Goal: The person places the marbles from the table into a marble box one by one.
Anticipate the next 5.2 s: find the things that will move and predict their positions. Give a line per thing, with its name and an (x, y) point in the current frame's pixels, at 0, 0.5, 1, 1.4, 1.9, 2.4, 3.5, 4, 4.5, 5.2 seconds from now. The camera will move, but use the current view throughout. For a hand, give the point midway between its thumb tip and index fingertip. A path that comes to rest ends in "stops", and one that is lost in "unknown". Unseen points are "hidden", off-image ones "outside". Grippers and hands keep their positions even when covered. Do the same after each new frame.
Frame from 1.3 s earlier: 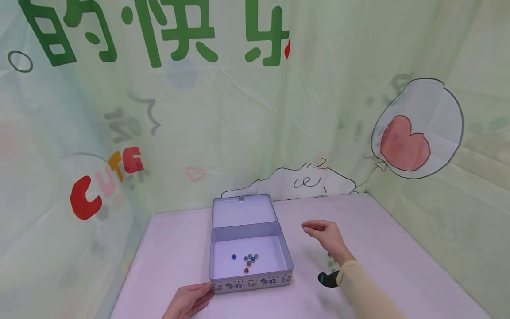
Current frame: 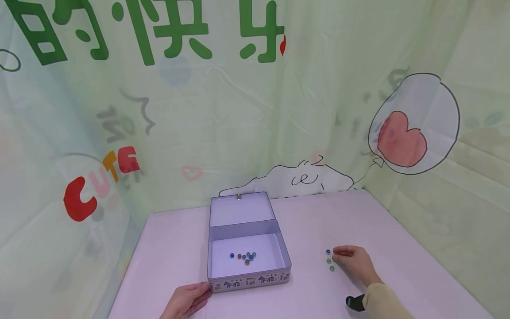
brown glass marble: (335, 259) (334, 259) (327, 237) (291, 230) (260, 235) (244, 264) stops
right hand: (345, 254) (346, 255) (339, 232) (305, 226) (275, 229) (276, 228) (330, 232) (342, 256) (342, 266) (342, 261)

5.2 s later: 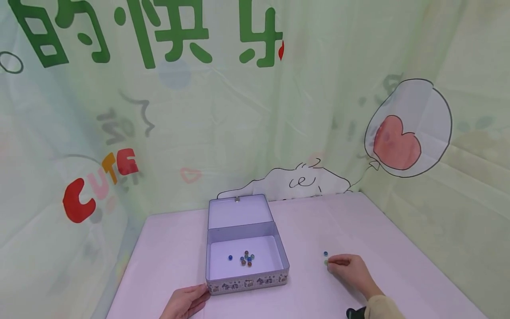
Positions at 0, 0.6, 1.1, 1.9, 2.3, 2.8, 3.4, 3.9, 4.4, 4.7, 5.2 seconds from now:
green glass marble: (329, 269) (309, 242) (269, 237) (252, 264) stops
light green glass marble: (326, 262) (326, 262) (326, 262) (326, 262) (326, 262) (326, 262) (325, 262) (325, 257) (309, 242) (280, 237) (263, 239)
right hand: (339, 263) (321, 238) (282, 233) (272, 234) (281, 232) (326, 238) (335, 261) (335, 256) (318, 236) (290, 232) (273, 234)

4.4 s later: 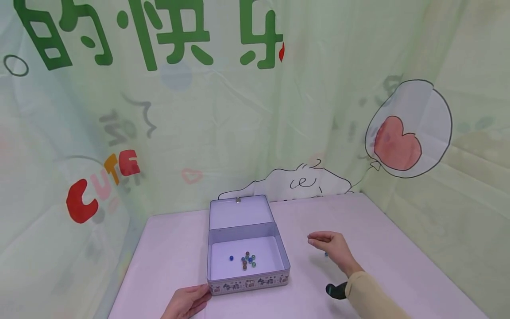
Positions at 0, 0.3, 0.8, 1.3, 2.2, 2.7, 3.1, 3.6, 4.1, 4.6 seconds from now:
light green glass marble: (309, 242) (281, 238) (264, 239) (246, 262) stops
blue glass marble: (326, 254) (326, 254) (326, 254) (326, 254) (326, 254) (326, 254) (324, 251) (323, 247) (300, 236) (270, 236)
right hand: (319, 237) (290, 233) (273, 235) (274, 233) (319, 230) (329, 241) (333, 252) (332, 246) (310, 232) (280, 233)

